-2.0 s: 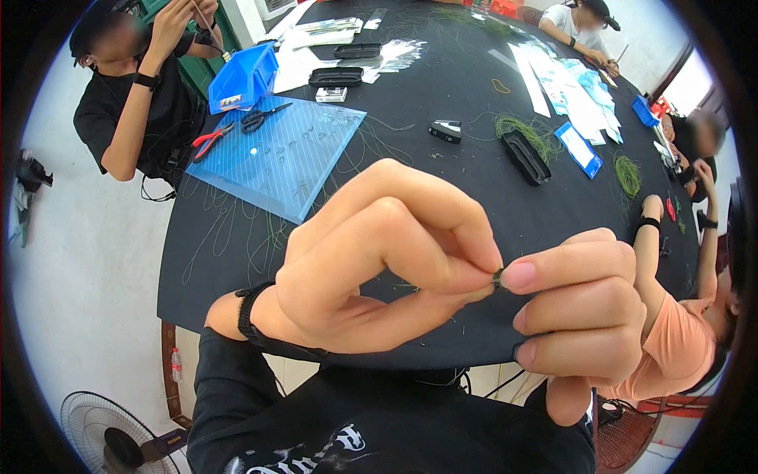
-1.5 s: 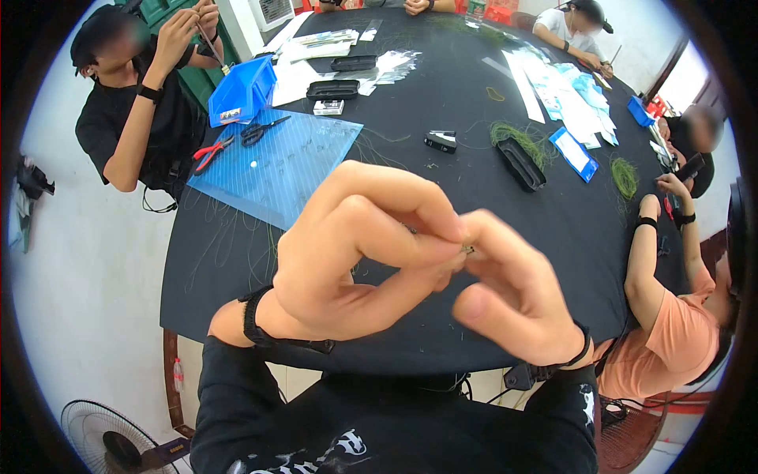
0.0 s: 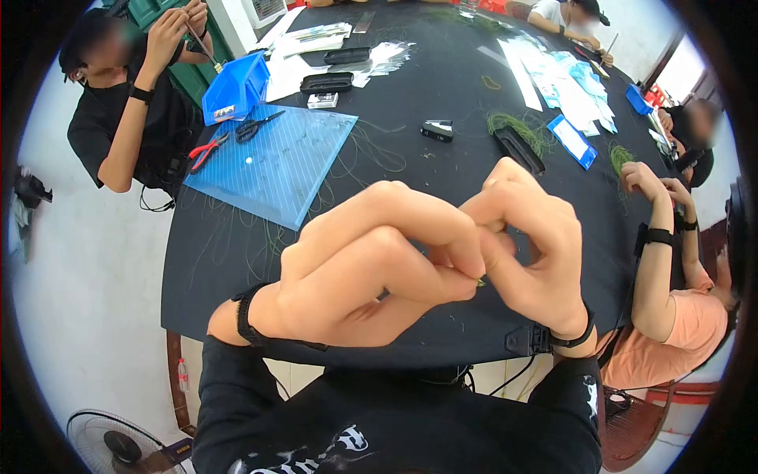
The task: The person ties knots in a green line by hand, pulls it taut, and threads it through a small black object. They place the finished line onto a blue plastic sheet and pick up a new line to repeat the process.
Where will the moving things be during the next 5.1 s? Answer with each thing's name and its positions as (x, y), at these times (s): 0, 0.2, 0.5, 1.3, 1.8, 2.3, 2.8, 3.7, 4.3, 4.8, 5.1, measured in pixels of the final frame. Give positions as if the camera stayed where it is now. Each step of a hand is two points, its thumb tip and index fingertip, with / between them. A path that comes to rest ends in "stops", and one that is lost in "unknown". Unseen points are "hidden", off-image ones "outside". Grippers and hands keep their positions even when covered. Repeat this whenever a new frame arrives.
green line with small black swivel: (480, 282) (462, 270) (433, 237) (446, 239) (463, 258) (449, 260) (470, 295) (490, 334) (482, 321) (487, 317) (487, 317)
left hand: (459, 273)/(445, 278) (444, 251)/(433, 255) (419, 224)/(398, 217) (432, 223)/(420, 221) (440, 230)/(435, 241) (444, 238)/(435, 240) (458, 289)/(434, 292) (472, 307)/(446, 311) (472, 312)/(435, 328) (468, 330)/(443, 325) (453, 343)/(445, 326)
right hand: (466, 237)/(467, 229) (440, 255)/(453, 249) (409, 281)/(423, 269) (450, 265)/(463, 251) (488, 275)/(489, 266) (431, 328)/(443, 315) (466, 263)/(436, 244) (464, 299)/(444, 282) (435, 278)/(439, 263) (440, 269)/(450, 250) (433, 279)/(448, 250)

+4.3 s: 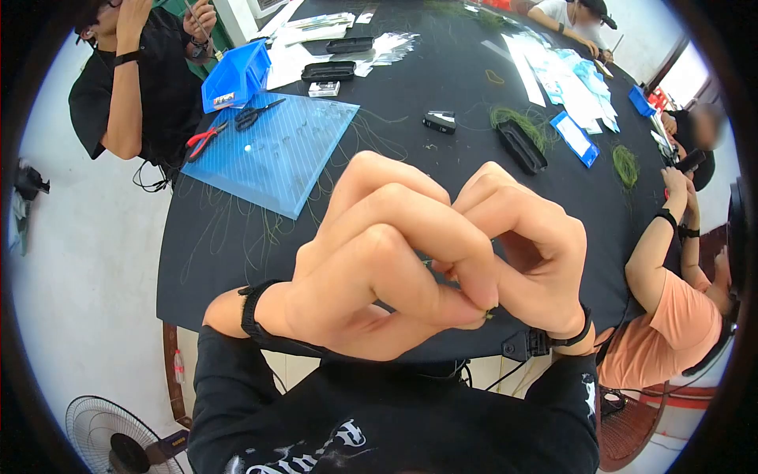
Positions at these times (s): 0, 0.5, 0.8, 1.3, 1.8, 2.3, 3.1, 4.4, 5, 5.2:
green line with small black swivel: (488, 314) (493, 310) (494, 309) (420, 282) (466, 264) (506, 253) (465, 233) (484, 299) (475, 302) (483, 277)
left hand: (477, 304)/(441, 320) (473, 322)/(450, 316) (457, 336)/(451, 318) (425, 228)/(406, 241) (408, 207)/(431, 225) (451, 240)/(461, 250) (457, 223)/(424, 215) (463, 257)/(468, 255) (469, 273)/(447, 284) (462, 264)/(434, 273)
right hand: (440, 268)/(445, 252) (446, 259)/(456, 240) (438, 269)/(454, 239) (424, 283)/(436, 261) (460, 307)/(467, 290) (551, 217)/(535, 217) (420, 252)/(426, 245) (545, 288)/(537, 280) (480, 192)/(448, 217) (445, 200)/(427, 211)

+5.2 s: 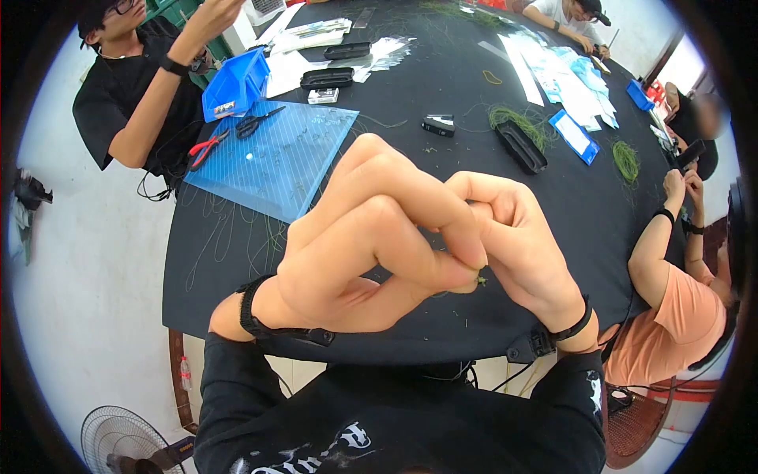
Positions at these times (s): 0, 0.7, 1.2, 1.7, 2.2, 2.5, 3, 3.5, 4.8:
green line with small black swivel: (481, 281) (435, 215) (476, 166) (450, 139) (465, 255) (465, 264) (468, 250) (447, 81) (481, 276)
left hand: (460, 269)/(431, 278) (434, 201)/(402, 184) (456, 232)/(439, 208) (450, 236)/(437, 219) (454, 253)/(441, 236) (445, 257)/(443, 244) (323, 278)/(291, 218) (139, 92)/(173, 61) (472, 264)/(440, 240)
right hand: (442, 207)/(425, 217) (427, 204)/(423, 203) (491, 128)/(483, 139) (533, 132)/(516, 109) (458, 262)/(467, 255) (491, 265)/(491, 262) (617, 265)/(620, 246) (721, 236)/(713, 206) (527, 260)/(514, 238)

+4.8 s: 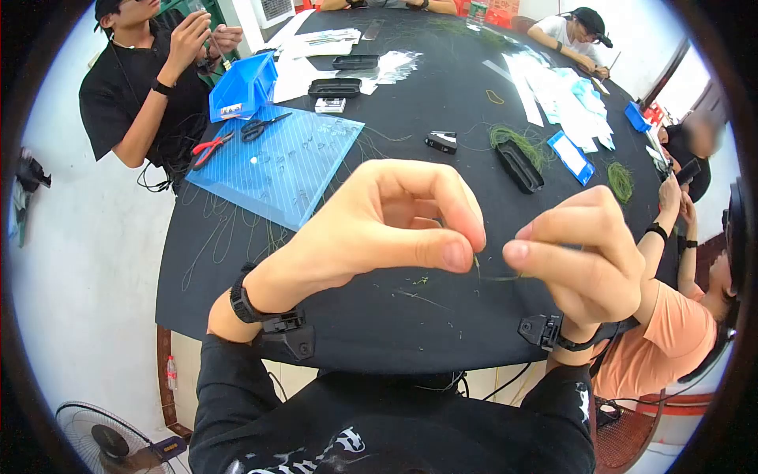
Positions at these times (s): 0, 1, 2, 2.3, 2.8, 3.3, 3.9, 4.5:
green line with small black swivel: (488, 277) (480, 281) (499, 215) (461, 235) (463, 218) (453, 213) (448, 267) (234, 335)
left hand: (484, 264)/(452, 244) (471, 288)/(461, 264) (472, 228)/(485, 241) (389, 238)/(428, 213) (442, 225)/(441, 214) (436, 212)/(435, 203) (448, 226)/(441, 220) (181, 254)/(194, 246)
right hand: (527, 266)/(518, 244) (486, 282)/(484, 252) (528, 239)/(530, 200) (516, 245)/(511, 212) (486, 236)/(484, 219) (477, 278)/(496, 254) (586, 335)/(592, 266) (298, 362)/(284, 360)

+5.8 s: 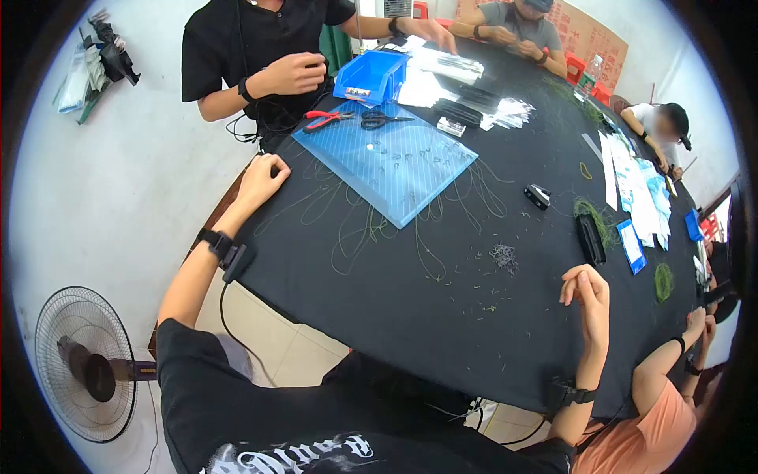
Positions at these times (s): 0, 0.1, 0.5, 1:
green line with small black swivel: (284, 207) (286, 206) (289, 205) (297, 167)
left hand: (287, 172)/(281, 171) (292, 166)/(287, 165) (294, 156)/(294, 157) (463, 180)/(473, 171)
right hand: (583, 269)/(565, 279) (590, 267)/(574, 277) (592, 267)/(576, 275) (604, 269)/(586, 276)

